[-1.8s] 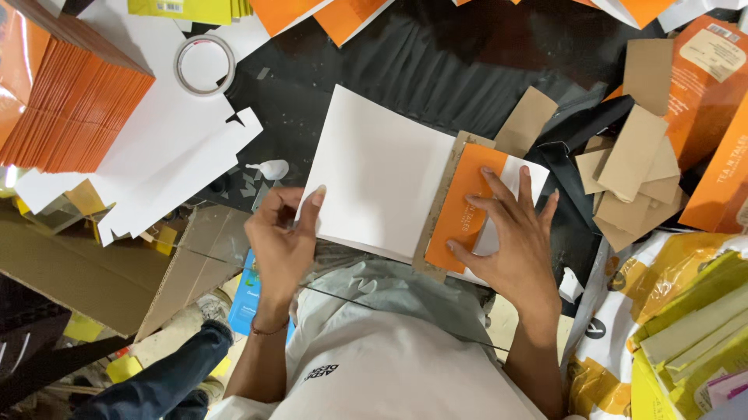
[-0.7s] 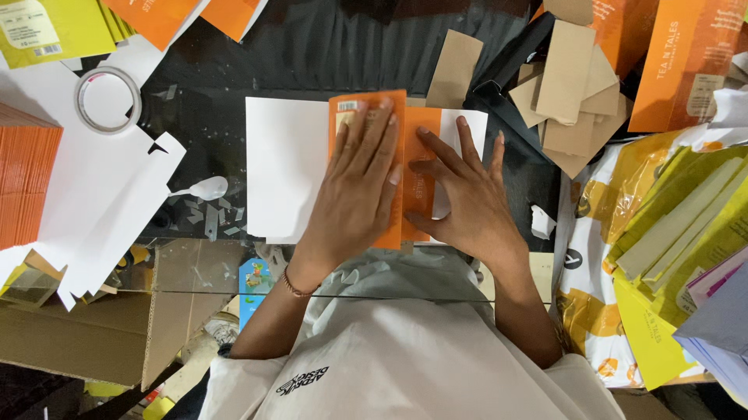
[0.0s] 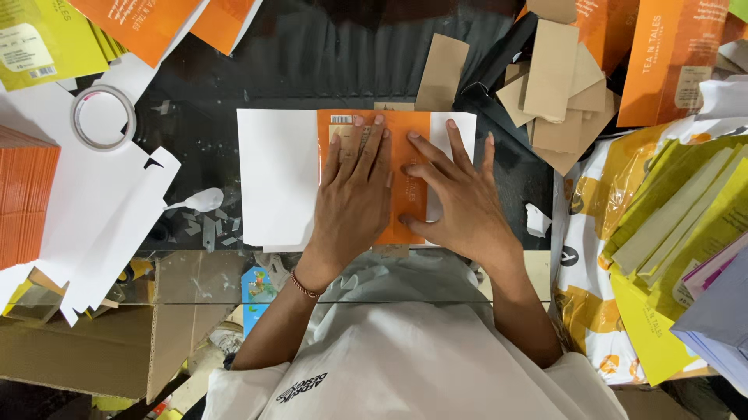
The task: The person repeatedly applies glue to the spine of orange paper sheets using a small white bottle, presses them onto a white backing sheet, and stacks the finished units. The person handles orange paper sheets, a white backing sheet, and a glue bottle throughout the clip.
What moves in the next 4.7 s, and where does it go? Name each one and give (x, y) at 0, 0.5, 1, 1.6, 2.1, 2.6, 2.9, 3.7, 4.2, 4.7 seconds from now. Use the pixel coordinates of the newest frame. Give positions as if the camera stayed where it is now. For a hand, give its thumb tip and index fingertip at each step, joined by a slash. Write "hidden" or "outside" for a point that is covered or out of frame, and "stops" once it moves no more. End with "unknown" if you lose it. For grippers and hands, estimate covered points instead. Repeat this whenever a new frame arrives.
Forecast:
left hand: (387, 173)/(390, 131) (390, 174)/(389, 132) (383, 181)/(394, 147) (374, 247)/(391, 216) (389, 259)/(395, 225) (399, 169)/(400, 135) (397, 159)/(399, 131) (360, 116)/(373, 105) (347, 99)/(359, 83) (366, 188)/(379, 167)

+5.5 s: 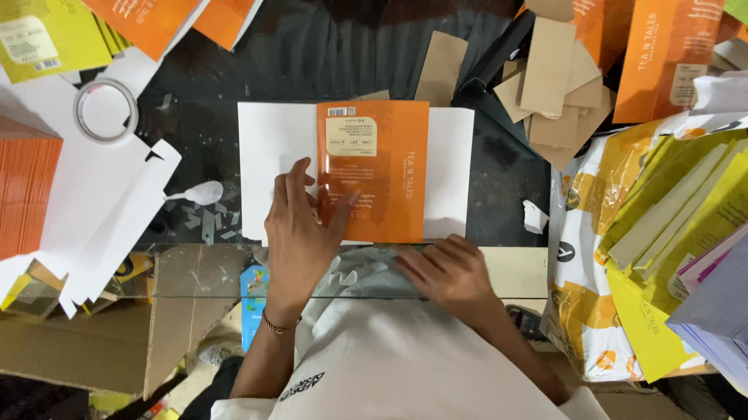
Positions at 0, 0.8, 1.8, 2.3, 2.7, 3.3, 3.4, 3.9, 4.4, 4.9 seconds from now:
orange printed paper sheet with white reverse: (372, 171) (378, 163) outside outside outside outside outside outside hidden hidden
orange printed paper sheet with white reverse: (275, 157) (275, 157) (275, 157) (275, 157) (275, 157) (275, 157) (275, 157) (349, 166) (322, 166) (329, 164)
glue-stained cardboard strip: (372, 96) (399, 244) (412, 219) (425, 173) (373, 178) (372, 179) (372, 179) (373, 178) (372, 179) (366, 173)
left hand: (356, 192)/(309, 163) (349, 189)/(307, 157) outside outside (379, 161)/(363, 103) (394, 186)/(382, 142) (394, 186)/(382, 142) (391, 186)/(380, 139) (387, 186)/(378, 140) (367, 173)/(374, 155)
right hand: (392, 254)/(395, 254) (406, 242)/(408, 256) (475, 285)/(481, 297) (461, 244)/(456, 249) (405, 271)/(397, 258) (443, 204)/(476, 162) (445, 205)/(477, 163) (459, 192)/(457, 195) (403, 204)/(398, 147) (404, 180)/(396, 136)

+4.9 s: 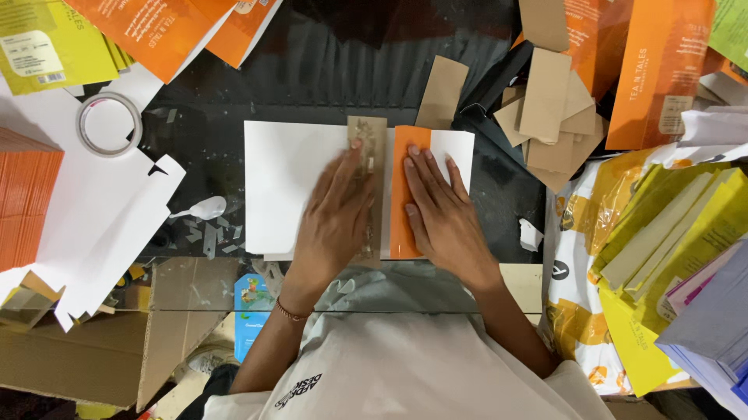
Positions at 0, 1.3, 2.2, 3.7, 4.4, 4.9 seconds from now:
orange printed paper sheet with white reverse: (339, 190) (337, 190) (338, 192) (324, 199) (335, 190) (335, 190)
small white glue bottle: (207, 209) (207, 209) (207, 209) (197, 213) (331, 254) (340, 254)
left hand: (371, 193)/(377, 175) (378, 203)/(384, 172) (274, 249)/(279, 248) (205, 213)/(184, 203) (344, 256)/(346, 243) (351, 252)/(355, 246)
right hand: (407, 201)/(400, 159) (403, 200)/(399, 160) (403, 201)/(387, 165) (386, 214)/(386, 201) (401, 226)/(398, 197) (401, 228)/(405, 200)

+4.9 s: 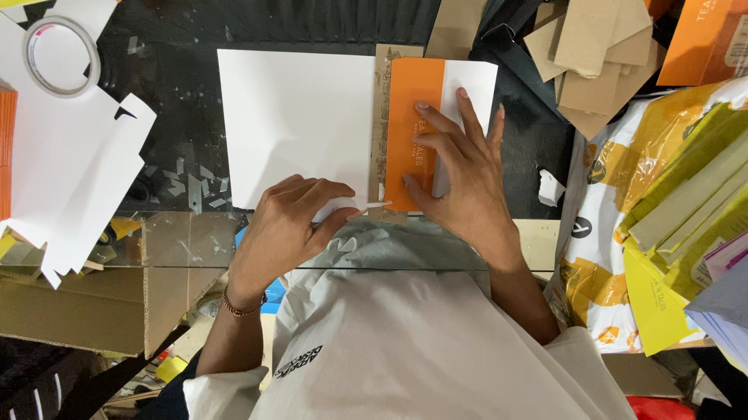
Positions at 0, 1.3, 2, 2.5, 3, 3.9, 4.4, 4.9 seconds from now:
orange printed paper sheet with white reverse: (332, 132) (331, 132) (336, 135) (335, 136) (324, 135) (322, 145) (323, 134) (360, 142)
small white glue bottle: (339, 207) (338, 179) (339, 90) (339, 71) (160, 144) (184, 148) stops
left hand: (351, 205)/(355, 198) (352, 176)/(355, 172) (362, 81)/(358, 76) (360, 66)/(358, 54) (170, 150)/(142, 135) (249, 167)/(214, 151) (230, 169)/(235, 215) (273, 107)/(302, 20)

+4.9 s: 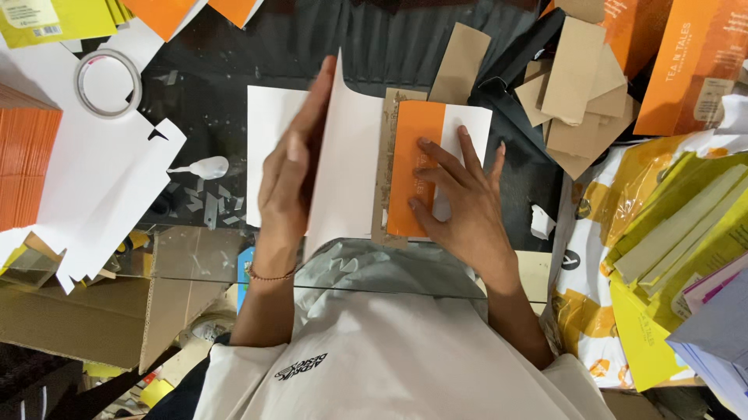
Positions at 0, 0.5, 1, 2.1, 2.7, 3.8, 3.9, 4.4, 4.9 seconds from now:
orange printed paper sheet with white reverse: (368, 169) (383, 166) stops
left hand: (301, 136)/(327, 69) (392, 154)/(391, 104) (395, 152)/(400, 112) (398, 153)/(399, 114) (397, 156)/(404, 121) (369, 244)/(393, 224) (367, 247)/(393, 226) (370, 233)/(368, 193) (351, 209)/(325, 162)
right hand: (415, 198)/(416, 182) (414, 197)/(418, 182) (417, 201)/(421, 186) (416, 202)/(420, 186) (419, 203)/(422, 186) (413, 197)/(420, 181) (414, 198)/(419, 179) (427, 195)/(425, 173) (420, 216)/(439, 172)

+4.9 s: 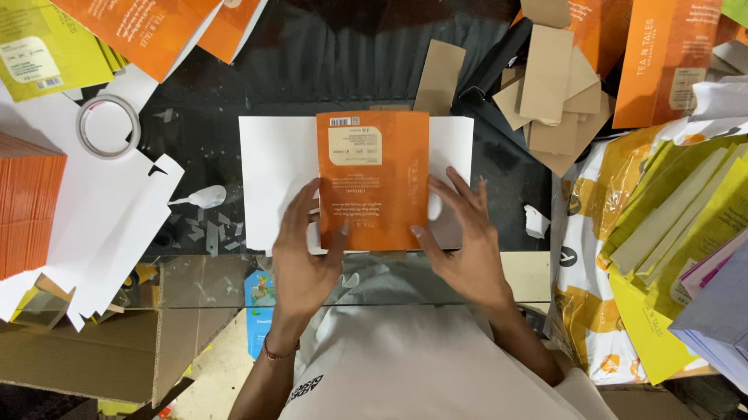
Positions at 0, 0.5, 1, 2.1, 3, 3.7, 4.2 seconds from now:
orange printed paper sheet with white reverse: (374, 181) (382, 196) (391, 201) (358, 180) (225, 88) outside outside
glue-stained cardboard strip: (392, 108) (404, 114) (397, 284) (389, 273) (439, 196) (444, 162) (412, 170)
left hand: (345, 225)/(317, 182) (341, 225)/(315, 174) (351, 238)/(325, 181) (323, 227)/(296, 177) (226, 166)/(198, 122) outside outside
right hand: (414, 226)/(428, 182) (409, 230)/(451, 163) (437, 180)/(438, 218) (468, 185)/(465, 214) (494, 245)/(485, 240) (488, 220)/(483, 222) (468, 222)/(458, 230)

